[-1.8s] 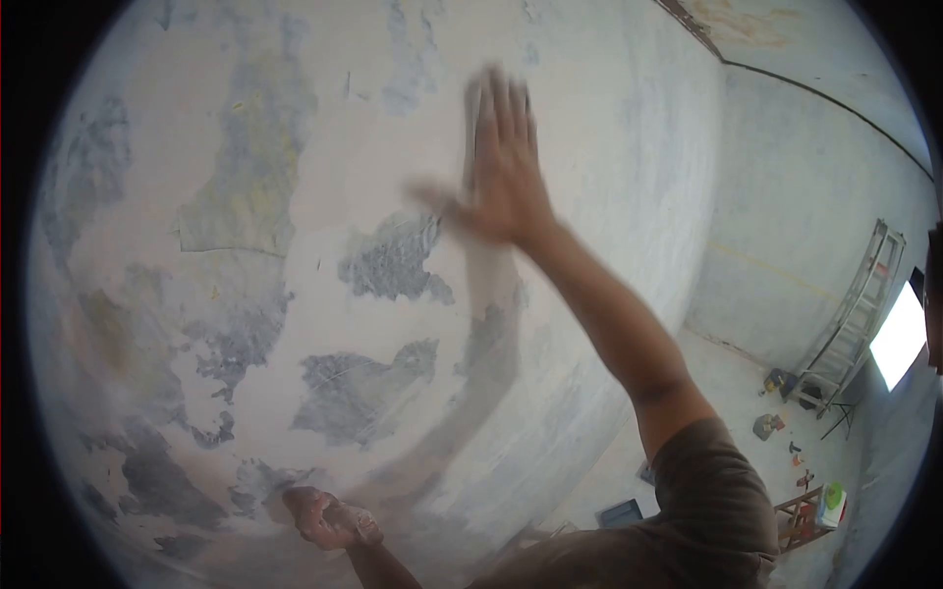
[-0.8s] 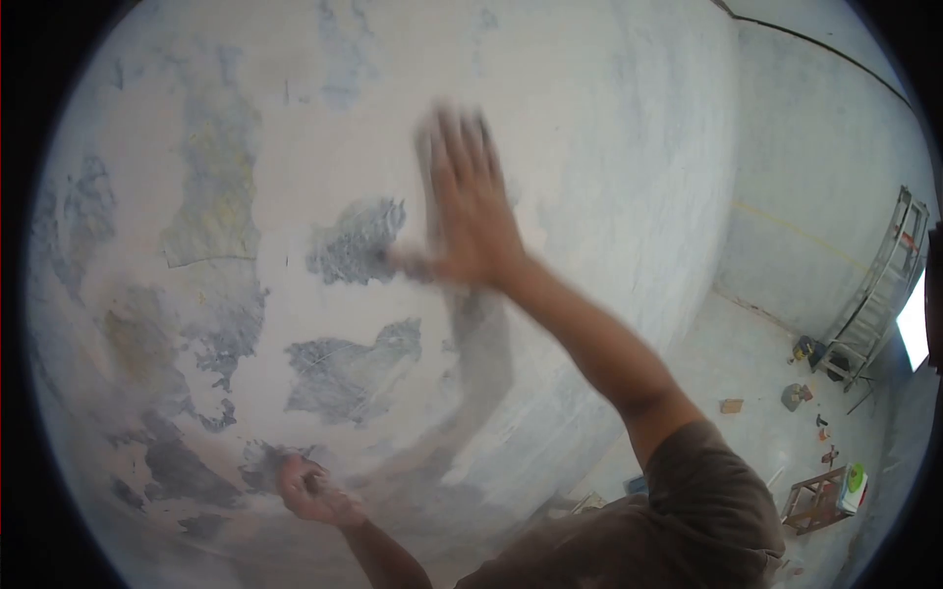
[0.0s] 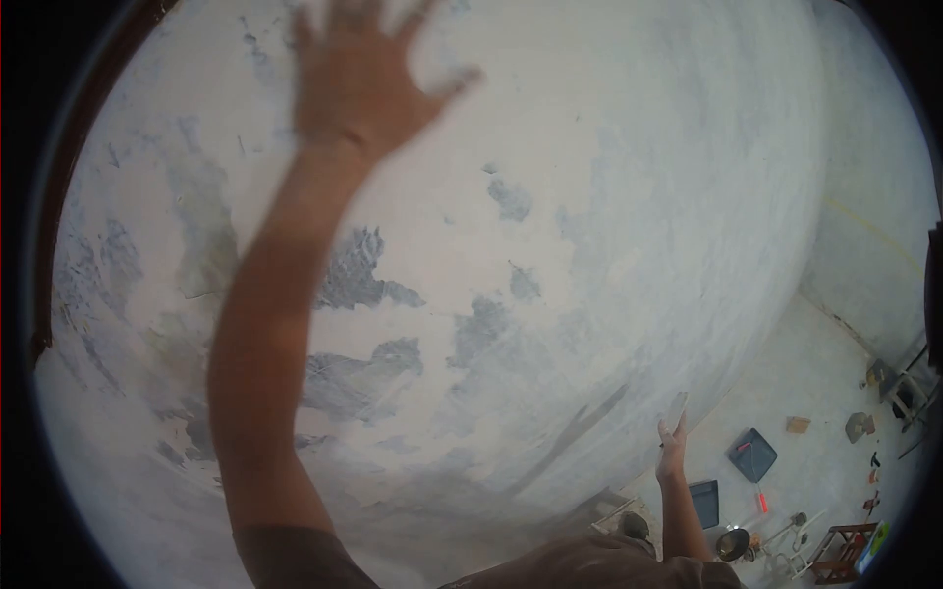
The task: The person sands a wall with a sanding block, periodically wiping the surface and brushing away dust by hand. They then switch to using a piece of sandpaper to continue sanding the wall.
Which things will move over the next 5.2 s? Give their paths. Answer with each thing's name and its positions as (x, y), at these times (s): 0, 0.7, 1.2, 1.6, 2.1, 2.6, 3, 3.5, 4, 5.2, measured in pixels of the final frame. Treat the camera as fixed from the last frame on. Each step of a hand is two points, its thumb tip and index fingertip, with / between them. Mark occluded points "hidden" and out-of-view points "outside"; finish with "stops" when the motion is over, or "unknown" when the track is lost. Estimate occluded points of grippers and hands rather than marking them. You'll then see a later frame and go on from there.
folded piece of dusty sandpaper: (681, 412) (699, 444) (689, 441) (689, 437) (710, 435) (716, 443) (704, 434) (726, 454) (719, 465) (515, 180)
left hand: (467, 79)/outside (416, 7)/outside (564, 215)/(595, 143) (472, 21)/outside (599, 219)/(632, 159) outside (543, 80)/(551, 79) (504, 82)/(505, 8) (562, 181)/(579, 104) (390, 442)/(397, 377)
right hand: (660, 420)/(676, 398) (681, 443)/(700, 422) (673, 439)/(690, 418) (670, 446)/(687, 424) (699, 438)/(704, 422) (711, 445)/(709, 426) (718, 443)/(708, 412) (728, 463)/(724, 431) (728, 470)/(721, 441) (455, 266)/(496, 152)

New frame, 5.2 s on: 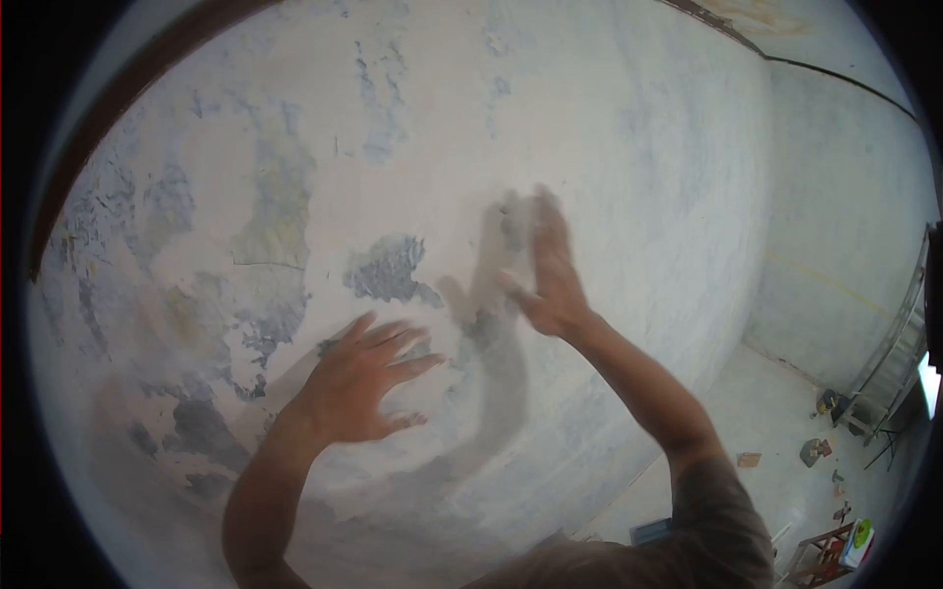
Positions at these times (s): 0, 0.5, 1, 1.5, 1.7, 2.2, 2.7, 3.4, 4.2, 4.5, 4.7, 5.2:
folded piece of dusty sandpaper: (542, 221) (448, 148) (419, 89) (448, 8) (439, 88) (451, 6) (453, 16) (396, 57) (449, 6) (425, 86) (424, 71) (428, 169)
left hand: (424, 419)/(437, 361) (399, 463)/(386, 432) (451, 451)/(439, 433) (419, 464)/(398, 443) (354, 467)/(312, 458) (349, 463)/(299, 458) (349, 463)/(301, 459) (365, 464)/(311, 458) (354, 462)/(307, 454) stops
right hand: (494, 276)/(529, 201) (399, 193)/(448, 104) (383, 169)/(415, 68) (387, 52)/outside (385, 151)/(443, 55) (401, 55)/outside (387, 43)/outside (345, 114)/(416, 24) (388, 40)/outside (373, 148)/(425, 48) (382, 145)/(437, 48) (392, 237)/(420, 128)

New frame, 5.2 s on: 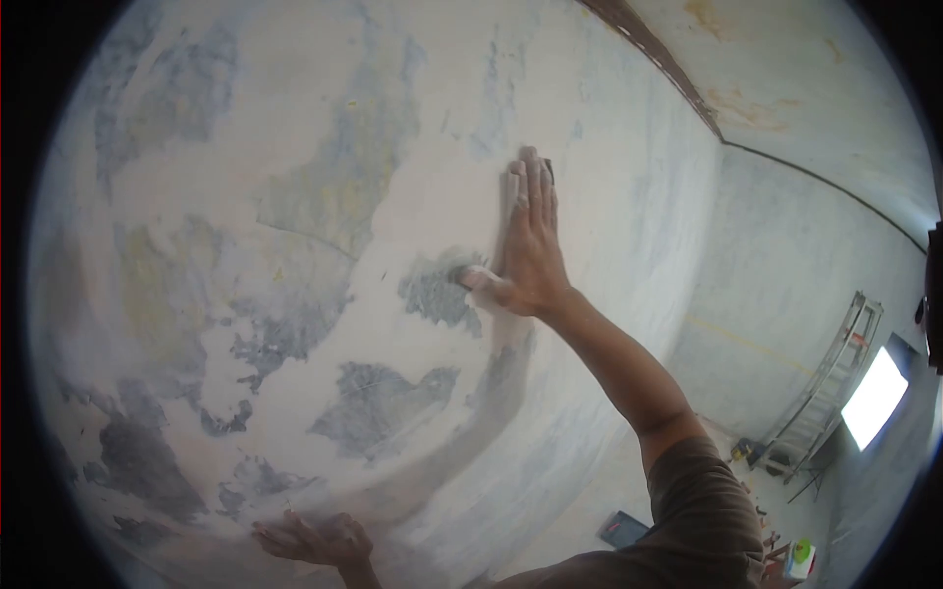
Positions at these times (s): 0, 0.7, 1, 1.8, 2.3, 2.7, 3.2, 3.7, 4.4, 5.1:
folded piece of dusty sandpaper: (526, 187) (566, 122) (571, 106) (565, 148) (528, 247) (538, 235) (537, 180) (555, 104) (521, 131) (532, 93)
right hand: (455, 248)/(528, 142) (490, 172)/(569, 113) (505, 145)/(577, 94) (500, 181)/(578, 126) (460, 313)/(532, 216) (475, 291)/(541, 205) (473, 247)/(533, 156) (494, 129)/(567, 78) (446, 205)/(528, 103) (459, 134)/(547, 70)

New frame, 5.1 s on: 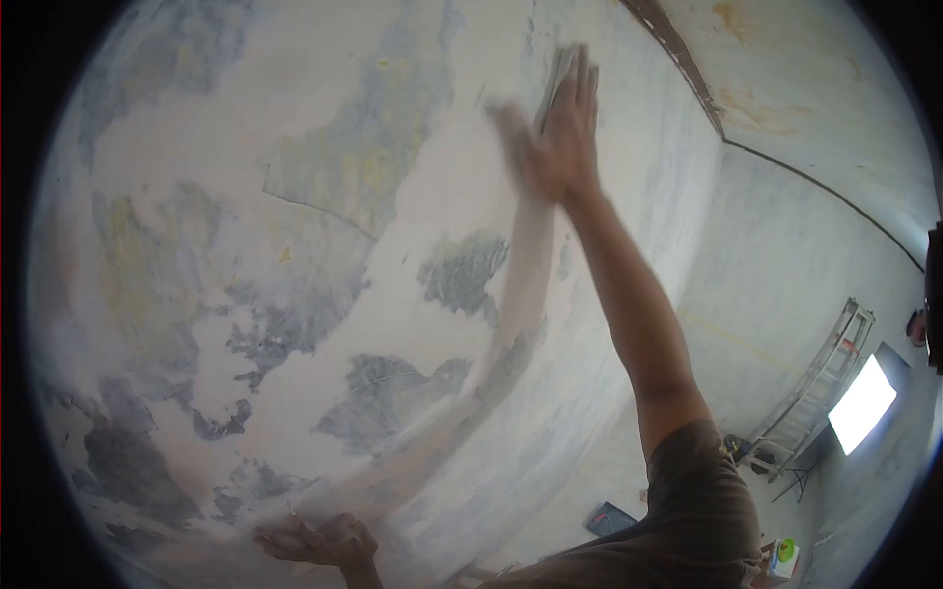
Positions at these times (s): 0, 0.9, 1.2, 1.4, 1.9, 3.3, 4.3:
folded piece of dusty sandpaper: (564, 77) (602, 62) (589, 94) (608, 17) (586, 58) (529, 195) (570, 101)
right hand: (485, 112)/(578, 55) (563, 72)/(608, 36) (533, 128)/(596, 67) (566, 14)/(611, 2) (521, 75)/(599, 39) (474, 255)/(540, 140) (497, 139)/(574, 73)

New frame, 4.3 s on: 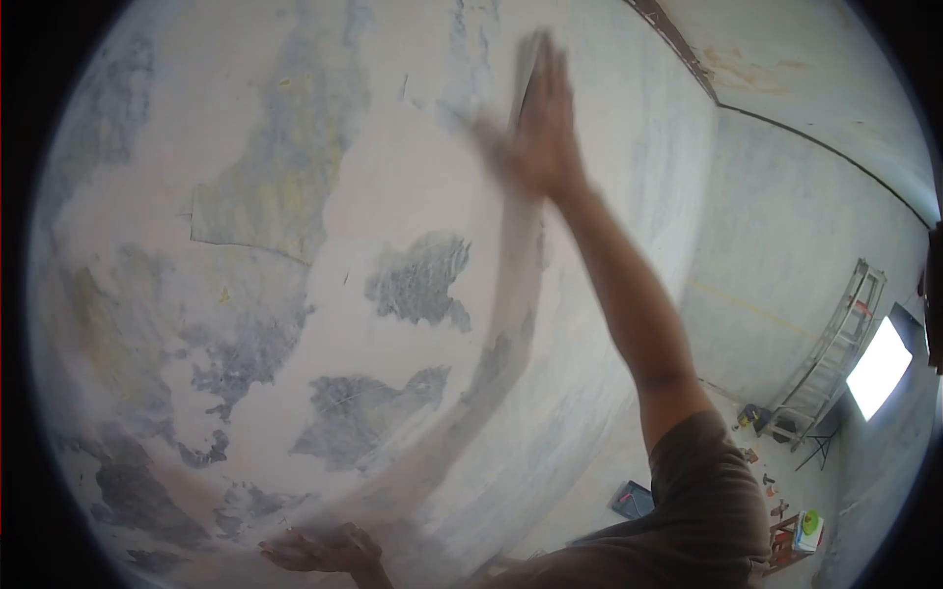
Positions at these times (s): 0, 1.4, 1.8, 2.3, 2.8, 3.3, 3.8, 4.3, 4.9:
folded piece of dusty sandpaper: (536, 71) (573, 5) (554, 16) outside outside (552, 11) (521, 33) (556, 11) (570, 1)
right hand: (462, 120)/(538, 41) (518, 5)/outside (476, 56)/outside (494, 56)/outside outside (472, 32)/outside (439, 86)/outside (486, 31)/outside (512, 9)/outside

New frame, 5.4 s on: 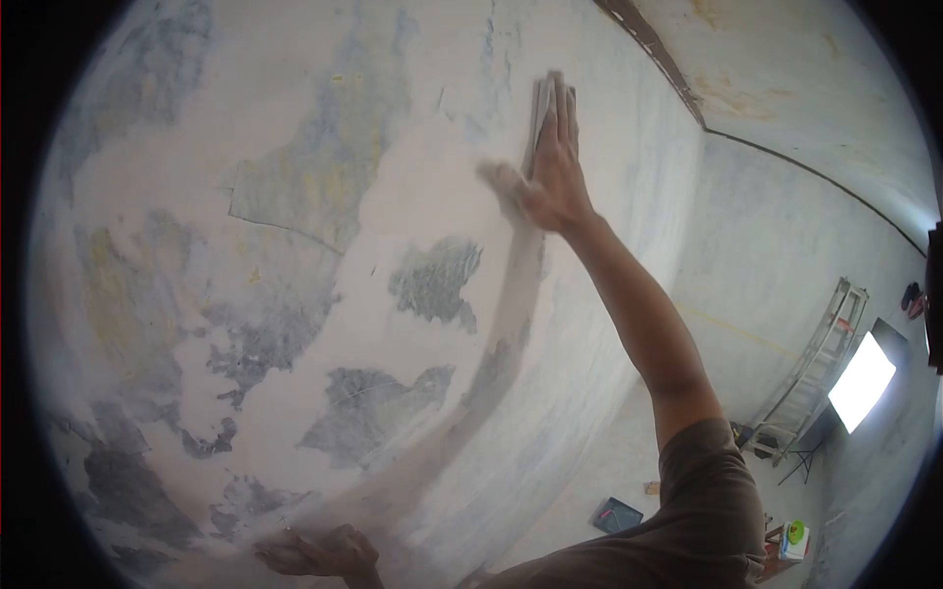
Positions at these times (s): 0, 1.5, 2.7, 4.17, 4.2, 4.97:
folded piece of dusty sandpaper: (548, 106) (507, 509) (525, 512) (511, 514) (507, 510) (520, 519)
left hand: (341, 529)/(282, 530) (502, 507)/(501, 499) (522, 508)/(514, 506) (504, 508)/(493, 513) (502, 507)/(488, 512) (508, 518)/(507, 519)
right hand: (481, 170)/(554, 83) (513, 517)/(518, 527) (539, 530)/(546, 533) (523, 511)/(527, 512) (516, 512)/(519, 512) (529, 515)/(532, 507)

